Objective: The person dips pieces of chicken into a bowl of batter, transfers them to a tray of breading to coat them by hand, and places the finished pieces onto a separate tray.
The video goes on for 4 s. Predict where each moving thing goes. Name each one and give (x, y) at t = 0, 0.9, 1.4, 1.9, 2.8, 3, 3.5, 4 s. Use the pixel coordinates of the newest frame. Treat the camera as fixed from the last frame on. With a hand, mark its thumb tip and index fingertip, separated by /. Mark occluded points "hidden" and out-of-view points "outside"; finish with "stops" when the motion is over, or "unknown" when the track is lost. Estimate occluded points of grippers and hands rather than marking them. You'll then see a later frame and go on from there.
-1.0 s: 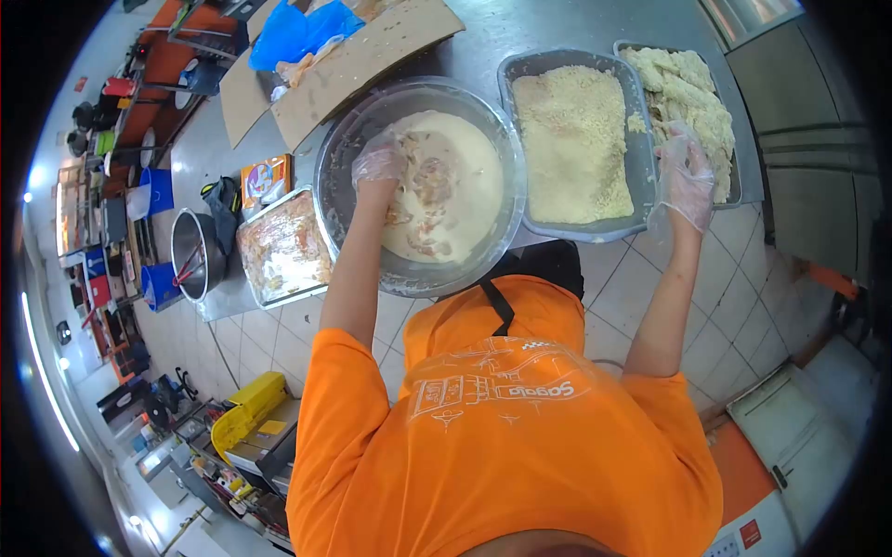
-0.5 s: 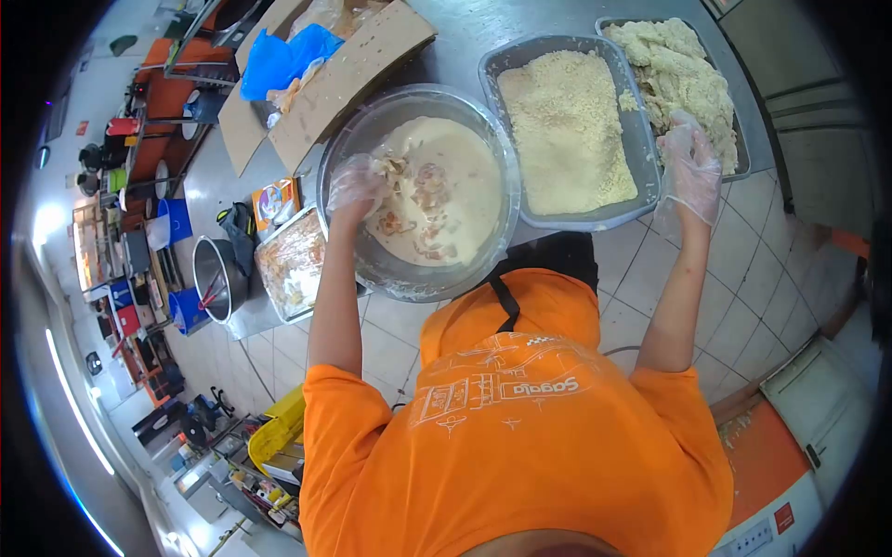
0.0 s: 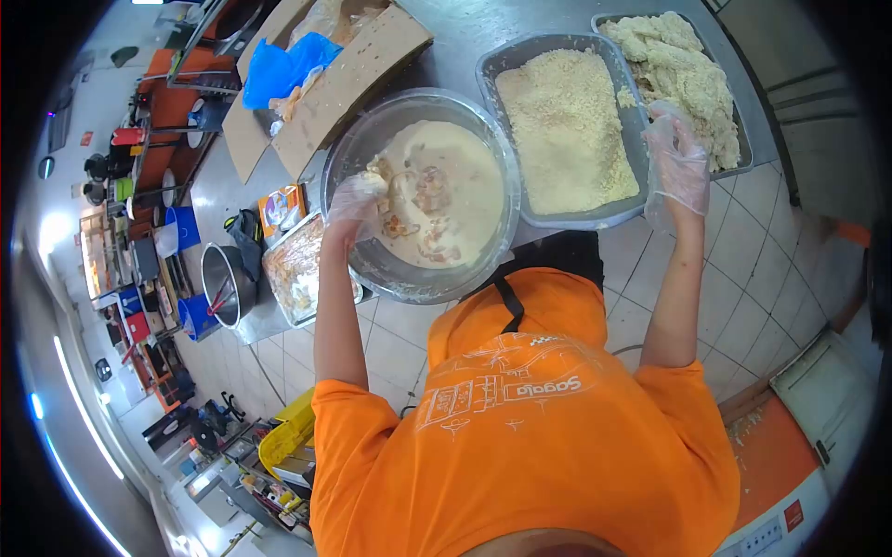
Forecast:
batter-coated chicken piece: (381, 178) (400, 142) (557, 139) (565, 150) (565, 150) (565, 150) (565, 150) hidden
left hand: (380, 187)/(378, 181) (386, 136)/(376, 121) (556, 139)/(545, 130) (446, 157)/(430, 130) (375, 227)/(361, 215) (382, 226)/(365, 213) (380, 242)/(359, 227) (367, 239)/(352, 226)
right hand: (652, 133)/(653, 114) (646, 122)/(644, 103) (674, 144)/(673, 126) (547, 86)/(564, 57) (554, 148)/(547, 105) (524, 120)/(518, 72) (532, 108)/(518, 86) (552, 161)/(538, 124)

